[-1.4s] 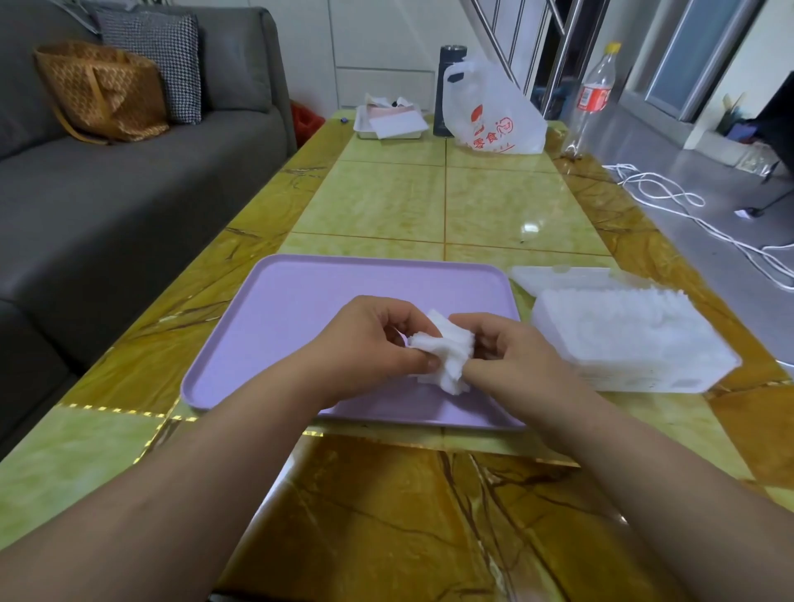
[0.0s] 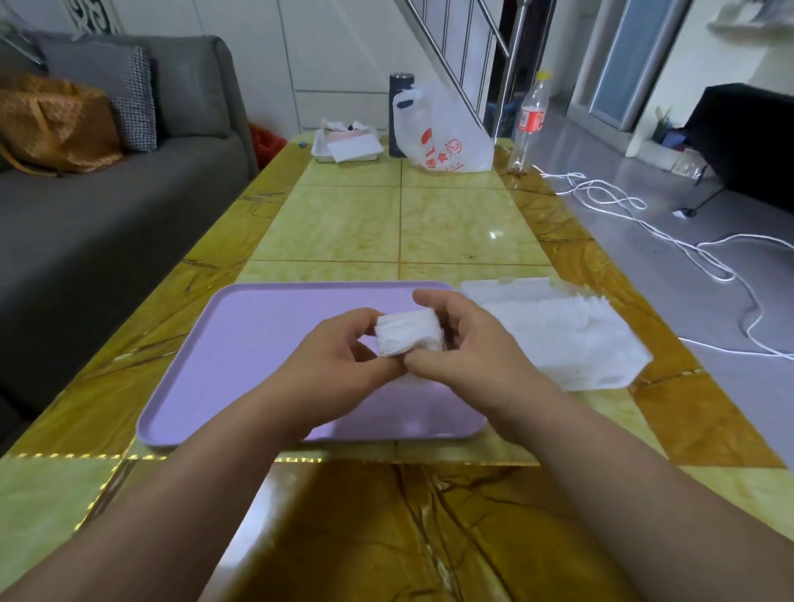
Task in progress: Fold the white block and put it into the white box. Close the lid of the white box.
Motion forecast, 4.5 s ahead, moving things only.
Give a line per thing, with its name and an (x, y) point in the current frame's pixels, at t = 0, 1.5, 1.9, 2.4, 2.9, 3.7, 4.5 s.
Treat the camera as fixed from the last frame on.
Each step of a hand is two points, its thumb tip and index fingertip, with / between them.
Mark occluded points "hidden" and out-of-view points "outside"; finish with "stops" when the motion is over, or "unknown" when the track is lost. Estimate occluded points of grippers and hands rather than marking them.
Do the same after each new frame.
white folded cotton pad block: (409, 333) (640, 290) (628, 294) (609, 294) (598, 304) hidden hidden
left hand: (415, 354)/(409, 332) (587, 321)/(597, 327) (585, 322)/(581, 333) (590, 338)/(579, 346) (589, 339)/(580, 350) (507, 287)/(505, 278) (476, 315)/(508, 292)
right hand: (408, 361)/(412, 293) (638, 283)/(643, 289) (617, 290)/(634, 293) (604, 294)/(620, 290) (591, 315)/(606, 318) (623, 296)/(617, 302) (656, 326)/(637, 329)

